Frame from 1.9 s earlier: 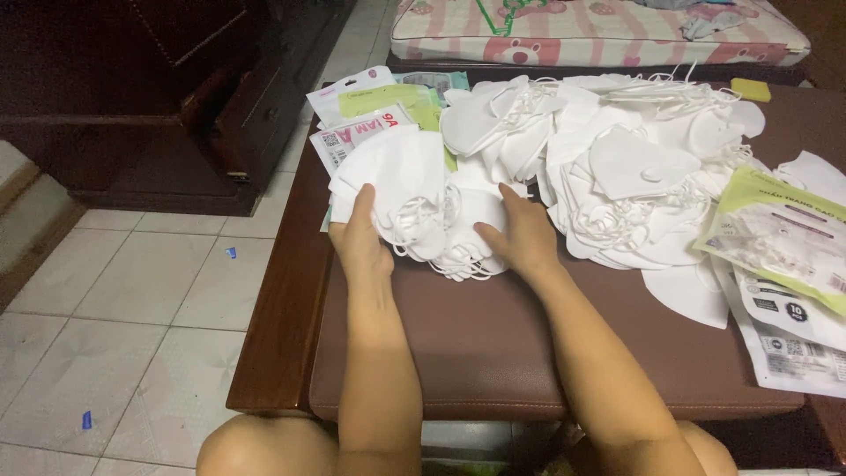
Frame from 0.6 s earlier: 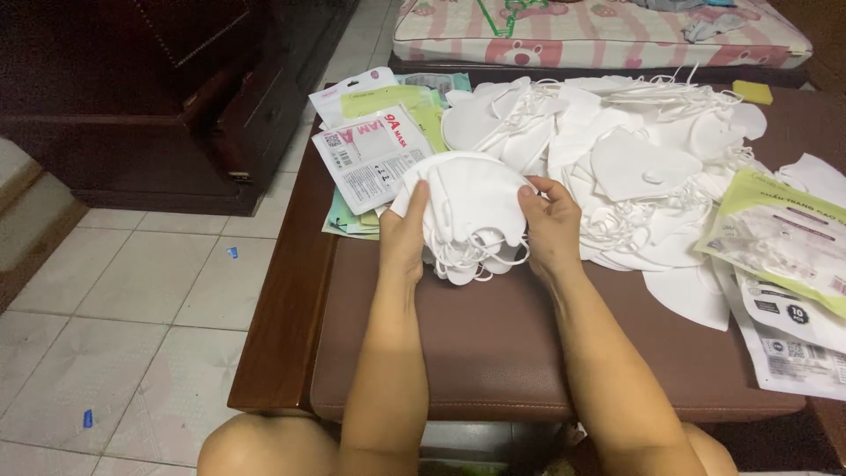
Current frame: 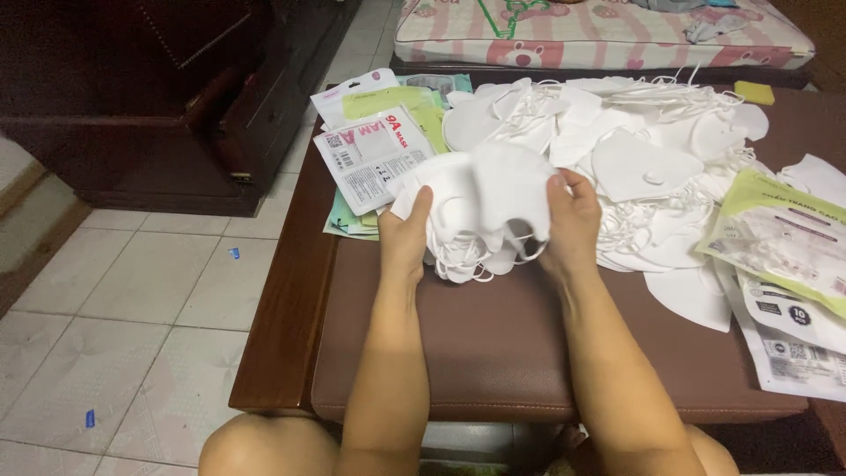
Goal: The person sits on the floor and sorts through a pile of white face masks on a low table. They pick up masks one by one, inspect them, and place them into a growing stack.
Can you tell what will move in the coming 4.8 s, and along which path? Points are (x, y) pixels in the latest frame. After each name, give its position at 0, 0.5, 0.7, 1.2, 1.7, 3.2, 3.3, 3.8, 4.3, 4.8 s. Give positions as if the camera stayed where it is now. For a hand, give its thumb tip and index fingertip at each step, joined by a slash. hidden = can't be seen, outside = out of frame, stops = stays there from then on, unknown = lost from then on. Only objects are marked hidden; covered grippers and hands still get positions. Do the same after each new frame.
stack of white face masks: (443, 209) (461, 212) (464, 215) (387, 183) (386, 183) (391, 186) (386, 184) (379, 183) (439, 205) (383, 187)
white face mask: (512, 188) (477, 209) (474, 215) hidden hidden hidden hidden hidden hidden hidden
white face mask: hidden hidden hidden hidden hidden (474, 205) (474, 205) (507, 182) (460, 209) hidden
left hand: (429, 183)/(417, 181) (461, 191)/(445, 187) (471, 197)/(446, 194) (357, 184)/(366, 176) (361, 182)/(366, 181) (370, 179)/(360, 180) (362, 177)/(357, 181) (365, 176)/(350, 178) (437, 186)/(407, 182) (359, 180)/(350, 182)
right hand: (558, 177)/(558, 177) (513, 188)/(521, 185) (503, 188)/(517, 178) (468, 228)/(490, 194) (473, 231)/(485, 194) (480, 208)/(499, 183) (468, 225)/(494, 184) (550, 178)/(555, 168) (503, 187)/(505, 185) (467, 221)/(475, 198)

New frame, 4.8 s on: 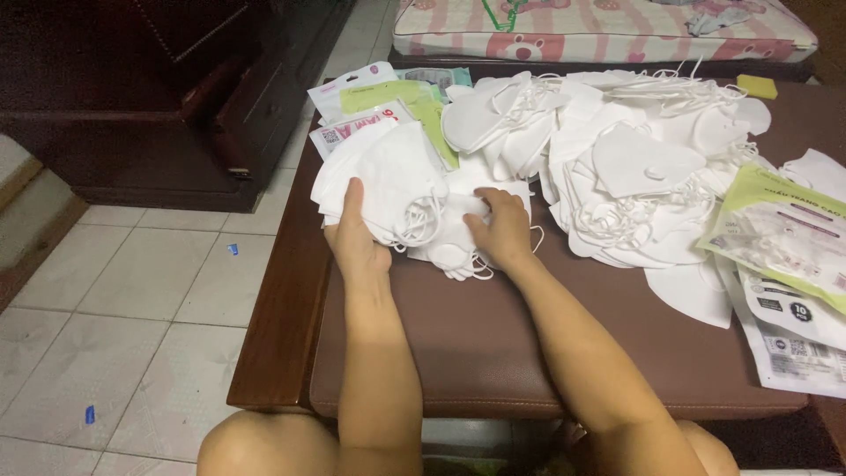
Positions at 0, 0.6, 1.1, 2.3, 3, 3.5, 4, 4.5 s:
stack of white face masks: (383, 182) (425, 198) (388, 184) (403, 192) (438, 202) (392, 182) (411, 185) (456, 197)
white face mask: hidden hidden (468, 215) (512, 189) (462, 194) hidden hidden hidden
white face mask: hidden hidden hidden (485, 232) (485, 232) (485, 232) (545, 203) (490, 197)
left hand: (359, 175)/(351, 177) (417, 173)/(395, 178) (365, 171)/(357, 173) (400, 173)/(381, 172) (434, 181)/(410, 178) (363, 176)/(357, 176) (402, 175)/(380, 172) (483, 210)/(447, 184)
right hand: (468, 217)/(476, 193) (512, 180)/(518, 175) (463, 236)/(482, 198) (552, 175)/(557, 175) (511, 186)/(508, 189) (475, 240)/(482, 215) (544, 175)/(546, 182) (509, 185)/(513, 184)

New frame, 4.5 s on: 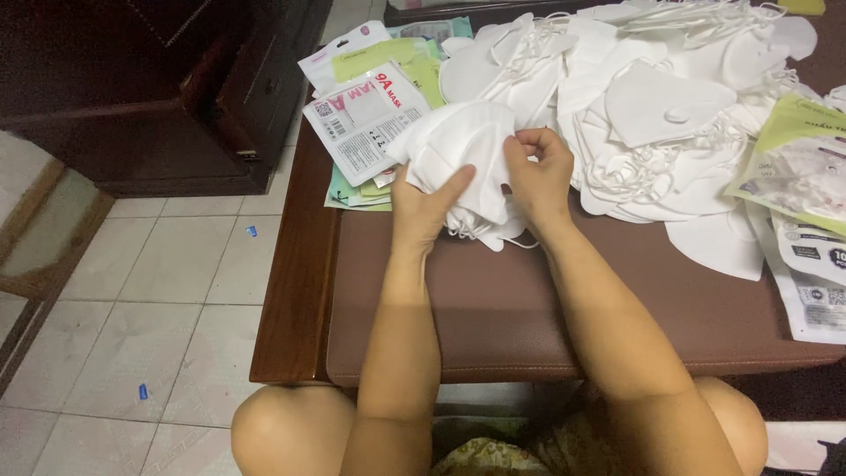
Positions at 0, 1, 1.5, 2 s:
stack of white face masks: (452, 159) (393, 142) (454, 157) (488, 168)
white face mask: (490, 195) (493, 185) (497, 150) (502, 154)
left hand: (481, 170)/(444, 146) (368, 151)/(357, 147) (443, 149)/(420, 140) (478, 157)/(457, 142)
right hand: (511, 141)/(516, 139) (511, 162)/(520, 148) (530, 130)/(532, 133) (581, 113)/(564, 120)

